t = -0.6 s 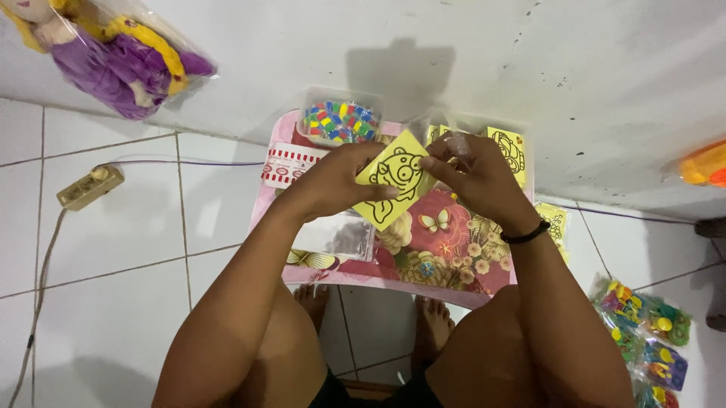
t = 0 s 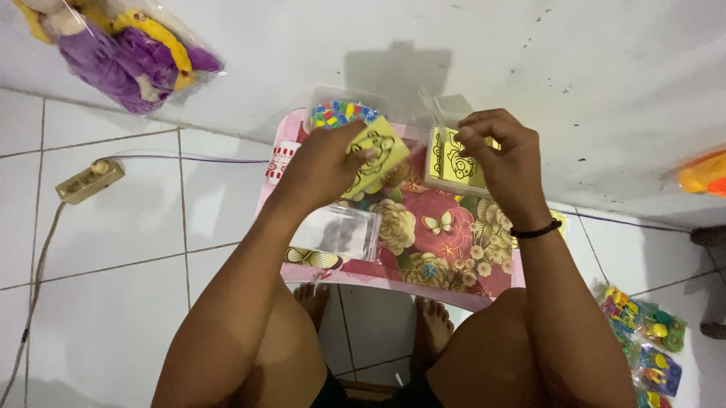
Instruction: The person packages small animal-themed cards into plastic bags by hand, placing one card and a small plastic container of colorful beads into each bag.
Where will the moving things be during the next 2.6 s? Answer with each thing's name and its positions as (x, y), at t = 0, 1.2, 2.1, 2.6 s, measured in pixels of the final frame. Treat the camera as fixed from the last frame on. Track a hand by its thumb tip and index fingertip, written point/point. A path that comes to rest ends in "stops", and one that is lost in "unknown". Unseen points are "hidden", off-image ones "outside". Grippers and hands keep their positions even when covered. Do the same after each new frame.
yellow fish card in clear plastic bag: (373, 156) (296, 112) (309, 119) (345, 163)
left hand: (372, 153)/(367, 134) (285, 108)/(287, 114) (300, 113)/(301, 117) (335, 158)/(341, 145)
right hand: (462, 132)/(459, 137) (372, 142)/(366, 136) (349, 117)/(353, 108) (414, 99)/(408, 106)

